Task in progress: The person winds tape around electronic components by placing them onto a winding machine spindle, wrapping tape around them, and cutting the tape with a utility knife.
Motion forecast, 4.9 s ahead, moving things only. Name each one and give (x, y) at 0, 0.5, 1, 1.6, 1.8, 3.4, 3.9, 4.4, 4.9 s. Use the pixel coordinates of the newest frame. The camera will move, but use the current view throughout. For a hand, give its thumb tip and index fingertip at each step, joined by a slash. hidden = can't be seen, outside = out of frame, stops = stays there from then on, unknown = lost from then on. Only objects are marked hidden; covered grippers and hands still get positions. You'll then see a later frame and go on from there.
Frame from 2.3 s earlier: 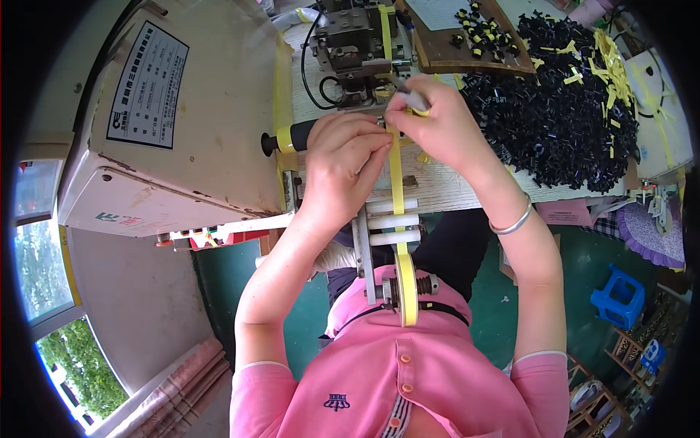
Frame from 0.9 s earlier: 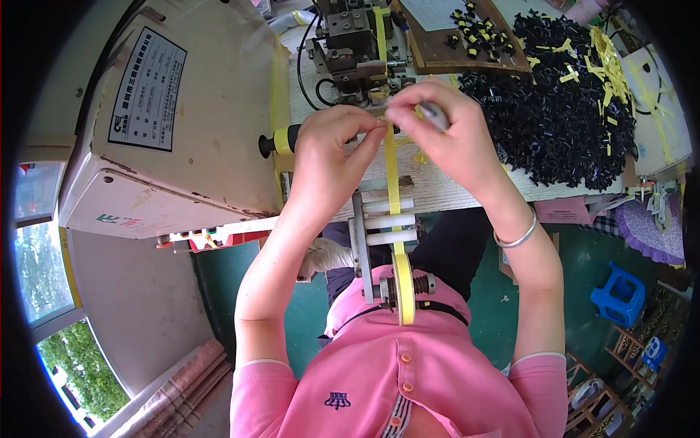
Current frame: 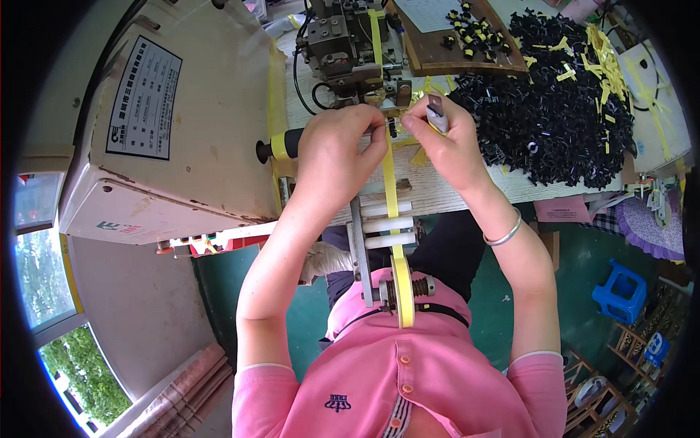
yellow utility knife: (436, 115) (436, 114) (433, 118) (437, 123) (431, 130) (418, 171) (413, 175) (406, 180) (398, 173)
long yellow tape strip: (390, 183) (391, 182) (390, 182) (391, 181) (391, 181) hidden (403, 253) stops
right hand: (406, 118)/(412, 123) (407, 119)/(410, 121) (406, 123)/(409, 125) (409, 125)/(413, 131) (405, 127)/(410, 127) (404, 145)/(400, 172) (399, 148)/(396, 172) (394, 149)/(388, 171) (390, 138)/(380, 160)

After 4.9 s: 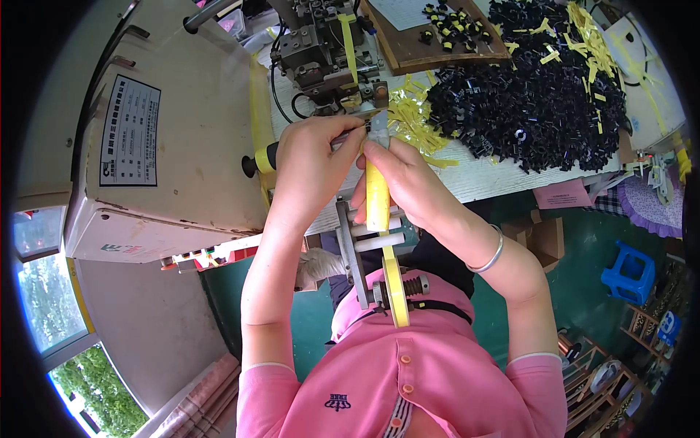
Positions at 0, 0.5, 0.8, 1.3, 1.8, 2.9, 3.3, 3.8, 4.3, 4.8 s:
yellow utility knife: (377, 175) (377, 175) (394, 166) (393, 177) (444, 168) (453, 146) (433, 156) (407, 148) (397, 144) (401, 145)
long yellow tape strip: (388, 254) (388, 254) (388, 254) (373, 186) (375, 190) (377, 208) (377, 208) (371, 186) stops
small yellow tape piece: hidden hidden hidden (441, 164) hidden (398, 166) (391, 157) hidden hidden hidden
left hand: (357, 135)/(353, 124) (355, 133)/(353, 120) (354, 135)/(353, 124) (352, 138)/(353, 127) (356, 145)/(354, 137) (393, 163)/(392, 159) (387, 163)/(387, 159) (348, 140)/(356, 125) (348, 135)/(355, 125) (355, 131)/(354, 126)
right hand: (365, 142)/(360, 164) (366, 141)/(360, 166) (385, 130)/(376, 150) (369, 183)/(387, 175) (437, 171)/(444, 163) (416, 159)/(412, 157) (393, 176)/(395, 177) (382, 162)/(382, 163) (372, 157)/(370, 157) (374, 157)/(367, 154)

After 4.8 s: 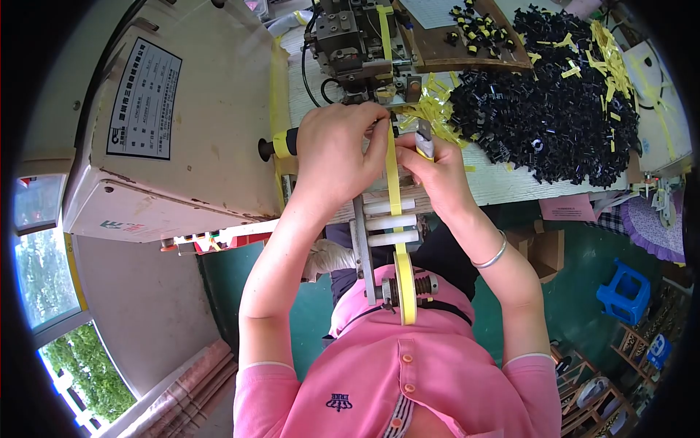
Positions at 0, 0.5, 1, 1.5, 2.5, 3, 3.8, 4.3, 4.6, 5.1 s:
yellow utility knife: (424, 142) (442, 135) (437, 123) (437, 129) (417, 186) (421, 181) (408, 144) (436, 137) (452, 157) (400, 151)
left hand: (381, 123)/(380, 118) (386, 124)/(381, 114) (383, 128)/(377, 119) (379, 124)/(375, 113) (383, 130)/(380, 128) (354, 116)/(352, 133) (389, 152)/(387, 114) (382, 131)/(382, 112) (383, 129)/(381, 114) (365, 136)/(359, 122)
right hand: (396, 152)/(389, 148) (413, 145)/(409, 141) (412, 134)/(413, 135) (413, 137)/(414, 137) (403, 153)/(413, 174) (413, 146)/(406, 163) (433, 156)/(431, 145) (453, 149)/(454, 144) (456, 165)/(464, 159) (402, 149)/(391, 117)

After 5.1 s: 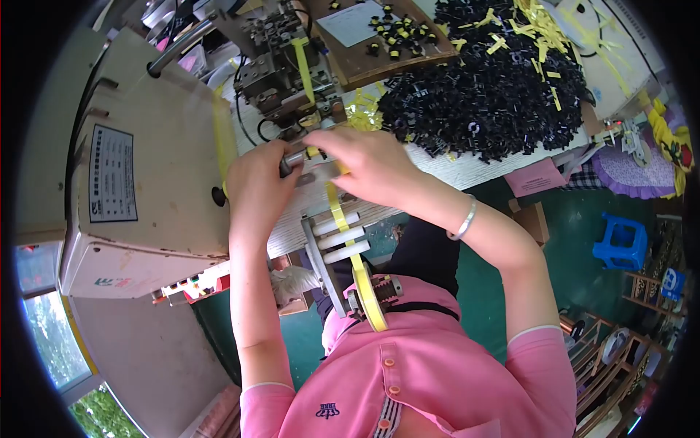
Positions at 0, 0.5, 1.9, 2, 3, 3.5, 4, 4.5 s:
yellow utility knife: (328, 171) (399, 38) (437, 156) (437, 156) (428, 167) (425, 169) (419, 176) (506, 140)
left hand: (297, 165)/(290, 154) (296, 165)/(288, 152) outside outside outside outside outside outside
right hand: (331, 169)/(312, 143) (393, 43)/(398, 27) (412, 155)/(412, 153) (412, 156)/(412, 152) (405, 165)/(403, 159) (404, 169)/(405, 165) (402, 175)/(402, 167) (474, 131)/(471, 126)

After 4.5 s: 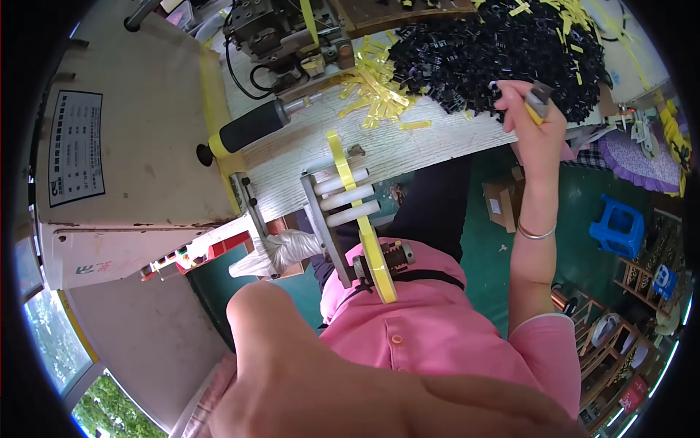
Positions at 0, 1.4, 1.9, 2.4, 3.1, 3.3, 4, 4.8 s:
yellow utility knife: (537, 104) (534, 75) (535, 65) (433, 102) (358, 85) (351, 75) outside (372, 58)
black plastic bobbin: hidden hidden hidden (399, 127) (321, 94) stops
left hand: outside (144, 408)/outside (332, 200)/(366, 213) (385, 147)/(394, 106) (306, 113)/(291, 97) (314, 111)/(301, 91) (312, 105)/(306, 90) (312, 107)/(302, 95)
right hand: (503, 88)/(499, 83) (514, 66)/(524, 64) (522, 60)/(528, 62) (409, 107)/(395, 116) (324, 97)/(333, 99) (320, 95)/(328, 101) outside (339, 57)/(339, 54)

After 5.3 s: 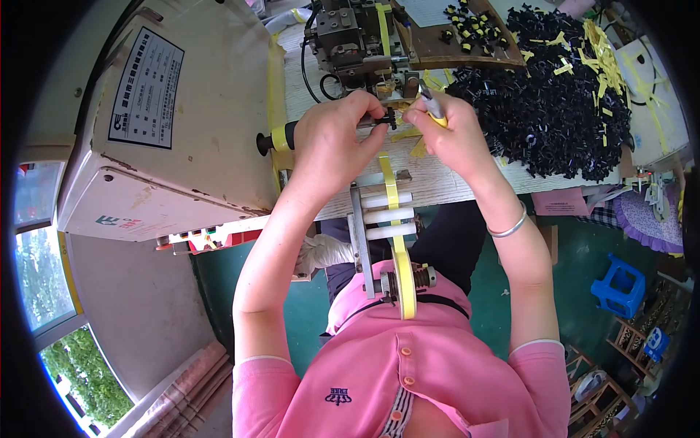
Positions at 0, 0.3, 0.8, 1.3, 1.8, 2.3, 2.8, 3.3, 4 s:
yellow utility knife: (433, 108) (427, 128) (420, 108) (430, 100) (425, 105) (427, 107) (432, 130) (427, 148) (428, 145)
left hand: (382, 126)/(373, 113) (379, 128)/(372, 114) (382, 125)/(377, 115) (382, 120)/(377, 115) (378, 123)/(377, 116) (378, 123)/(381, 114) (388, 113)/(378, 109) (387, 111)/(379, 107) (384, 126)/(379, 117)
right hand: (409, 114)/(411, 118) (399, 123)/(394, 133) (395, 106)/(401, 104) (398, 104)/(408, 104) (404, 116)/(410, 117) (407, 112)/(415, 111) (415, 125)/(421, 132) (408, 123)/(405, 146) (405, 117)/(407, 143)

